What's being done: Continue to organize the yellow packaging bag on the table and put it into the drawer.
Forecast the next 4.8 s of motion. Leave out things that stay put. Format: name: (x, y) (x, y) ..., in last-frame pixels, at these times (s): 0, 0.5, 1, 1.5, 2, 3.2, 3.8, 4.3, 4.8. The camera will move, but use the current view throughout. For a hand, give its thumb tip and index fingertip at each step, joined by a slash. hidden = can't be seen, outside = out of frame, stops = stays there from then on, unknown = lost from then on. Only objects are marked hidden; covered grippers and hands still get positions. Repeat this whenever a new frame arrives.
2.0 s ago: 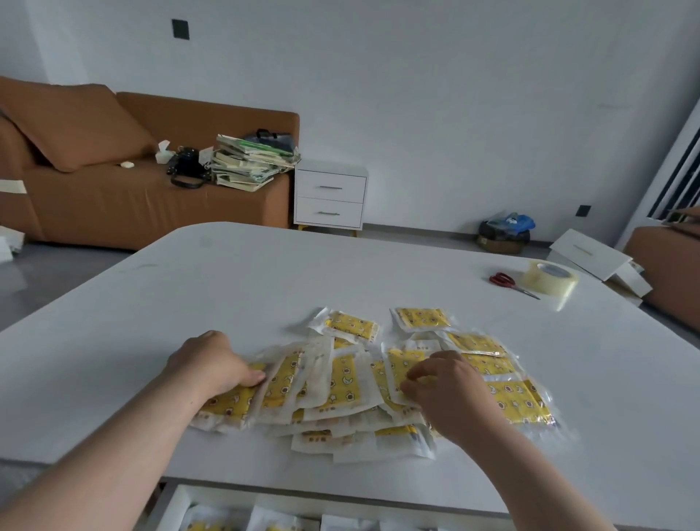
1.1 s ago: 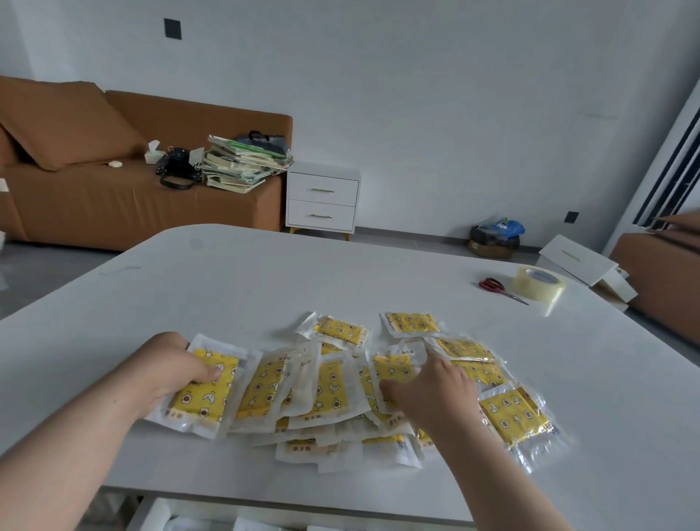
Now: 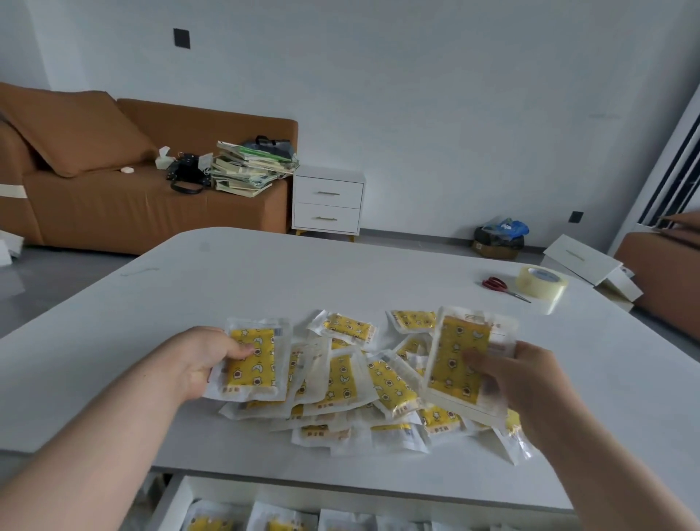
yellow packets in clear wrappers: (252, 358) (272, 378) (277, 374) (275, 373) (279, 364) (262, 404) outside outside outside
yellow packets in clear wrappers: (460, 358) (554, 408) (504, 409) (488, 399) (499, 386) (512, 408) outside outside outside
left hand: (250, 362)/(252, 356) (308, 375)/(276, 372) (306, 374)/(270, 370) (306, 372)/(267, 367) (307, 366)/(265, 356) (267, 414)/(280, 390) outside outside outside
right hand: (460, 364)/(466, 356) (555, 412)/(565, 406) (518, 409)/(529, 404) (508, 390)/(510, 378) (500, 385)/(517, 389) (515, 428)/(513, 395) outside outside outside

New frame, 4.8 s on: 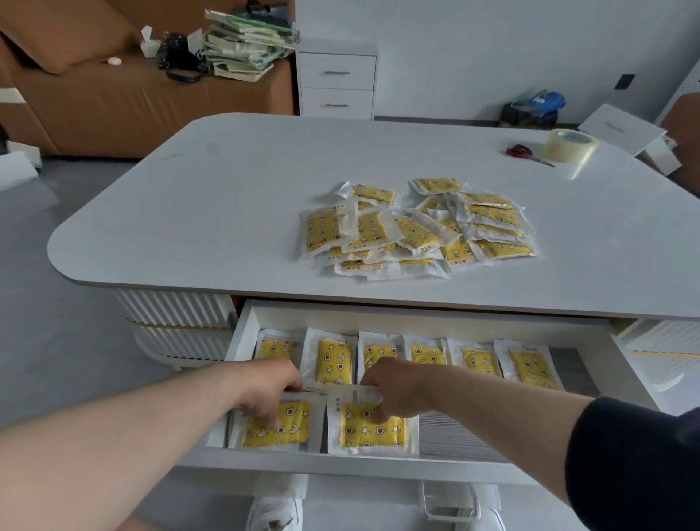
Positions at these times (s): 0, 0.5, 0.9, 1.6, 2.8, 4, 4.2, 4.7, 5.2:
yellow packets in clear wrappers: (373, 425) (366, 434) (364, 434) (362, 434) hidden hidden hidden hidden hidden
yellow packets in clear wrappers: (324, 229) (324, 229) (324, 229) (324, 229) (322, 231) (300, 211) (289, 210) (313, 226) (318, 229)
yellow packets in clear wrappers: (417, 233) (417, 233) (417, 233) (417, 233) (417, 233) (427, 239) (441, 229) (433, 197) (413, 205)
left hand: (279, 427)/(296, 398) (279, 409)/(290, 395) (279, 409)/(289, 393) (283, 420)/(299, 403) (319, 209)/(307, 216) (318, 207)/(311, 207) (305, 206)/(302, 204) (324, 220)/(305, 218) (332, 224)/(308, 219)
right hand: (370, 418)/(358, 398) (356, 408)/(354, 398) (361, 401)/(354, 398) (356, 427)/(340, 403) (438, 209)/(432, 213) (420, 232)/(445, 226) (436, 220)/(448, 218) (428, 185)/(438, 180) (416, 206)/(415, 200)

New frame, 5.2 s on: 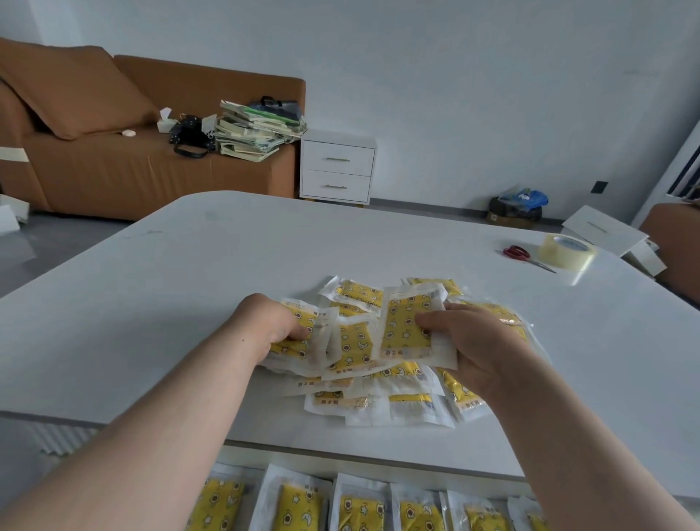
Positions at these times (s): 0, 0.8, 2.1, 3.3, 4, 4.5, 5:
yellow packets in clear wrappers: (295, 332) (305, 334) (303, 313) outside outside outside outside
yellow packets in clear wrappers: (408, 323) (373, 338) (427, 327) outside outside outside outside
left hand: (311, 334)/(283, 324) (319, 338)/(303, 329) (321, 319)/(313, 313) outside outside outside outside
right hand: (412, 326)/(411, 316) (377, 340)/(387, 336) (430, 334)/(435, 310) outside outside outside outside

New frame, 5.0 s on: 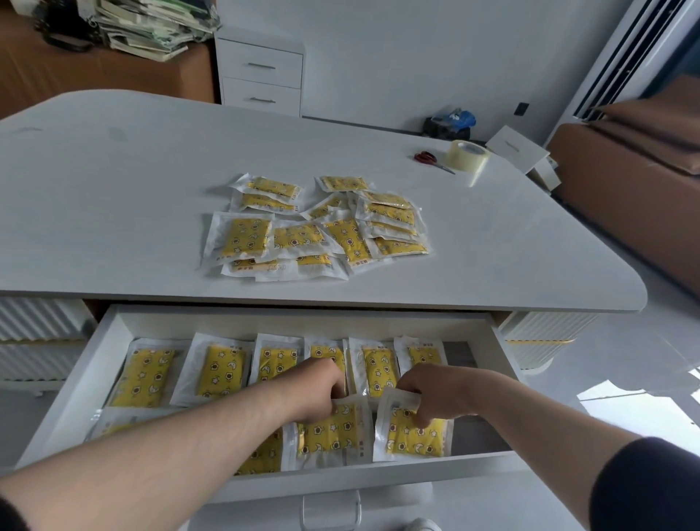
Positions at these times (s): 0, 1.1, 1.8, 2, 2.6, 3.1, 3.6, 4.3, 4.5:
yellow packets in clear wrappers: (329, 431) (324, 434) (325, 435) (325, 435) (315, 423) hidden hidden hidden hidden
yellow packets in clear wrappers: (245, 237) (245, 237) (245, 237) (245, 237) (245, 237) (245, 232) (237, 239) (208, 256) (205, 256)
yellow packets in clear wrappers: (297, 235) (297, 235) (297, 235) (297, 235) (297, 235) (297, 235) (292, 239) (288, 247) (289, 248)
left hand: (334, 405)/(345, 402) (339, 412)/(342, 397) (330, 421)/(349, 407) (336, 403)/(349, 398) (261, 235)/(267, 242) (240, 220)/(195, 236) (241, 245)/(205, 236) (213, 261)/(193, 249) (205, 257)/(191, 247)
right hand: (416, 425)/(400, 406) (403, 404)/(394, 392) (401, 441)/(395, 424) (397, 430)/(386, 412) (375, 282)/(374, 273) (334, 245)/(334, 248) (309, 222)/(306, 223) (284, 246)/(271, 215) (284, 246)/(276, 211)

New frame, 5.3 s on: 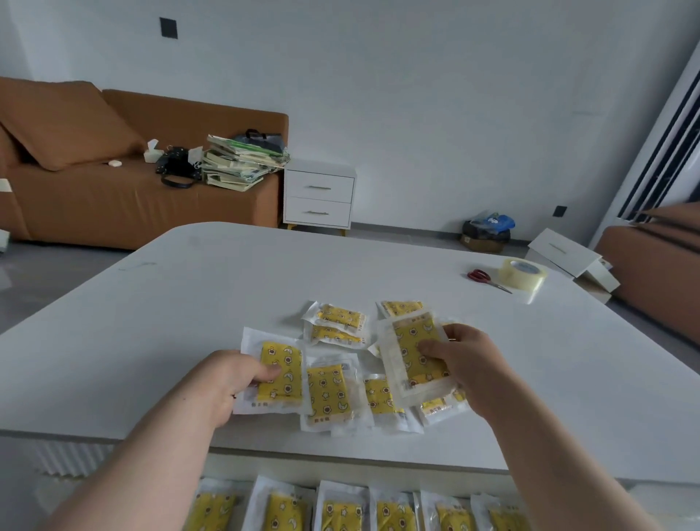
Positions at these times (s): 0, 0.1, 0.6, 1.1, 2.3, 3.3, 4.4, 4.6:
yellow packets in clear wrappers: (279, 371) (292, 372) (330, 390) (330, 391) (265, 341) (245, 358) (209, 515) (211, 515)
yellow packets in clear wrappers: (420, 348) (433, 342) (509, 353) (491, 354) (368, 395) (398, 434) outside (314, 524)
left hand: (281, 378)/(276, 373) (294, 381)/(290, 377) (331, 389)/(322, 387) (350, 389)/(308, 375) (271, 331)/(261, 323) (232, 374)/(237, 357) outside/(192, 521) unknown
right hand: (417, 349)/(422, 337) (429, 343)/(434, 333) (509, 354)/(515, 345) (492, 356)/(498, 347) (362, 389)/(350, 365) (395, 435)/(386, 423) outside (311, 524)/(316, 514)

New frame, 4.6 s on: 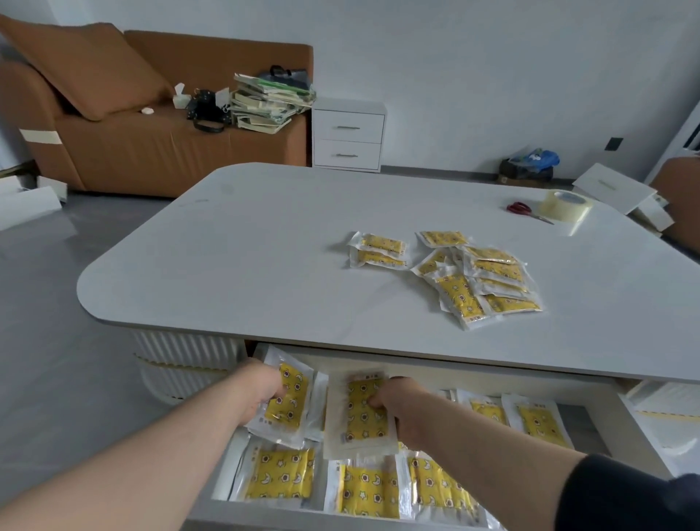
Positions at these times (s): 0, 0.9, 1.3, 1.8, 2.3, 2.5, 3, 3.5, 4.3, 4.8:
yellow packets in clear wrappers: (366, 408) (340, 405) stops
right hand: (366, 404)/(371, 396) (362, 397)/(354, 398) (358, 392)/(362, 400) (336, 448)/(328, 398) (334, 425)/(329, 396) (327, 438)/(328, 391) (329, 415)/(327, 390) (330, 408)/(327, 379) (332, 408)/(329, 386) (355, 404)/(349, 400)

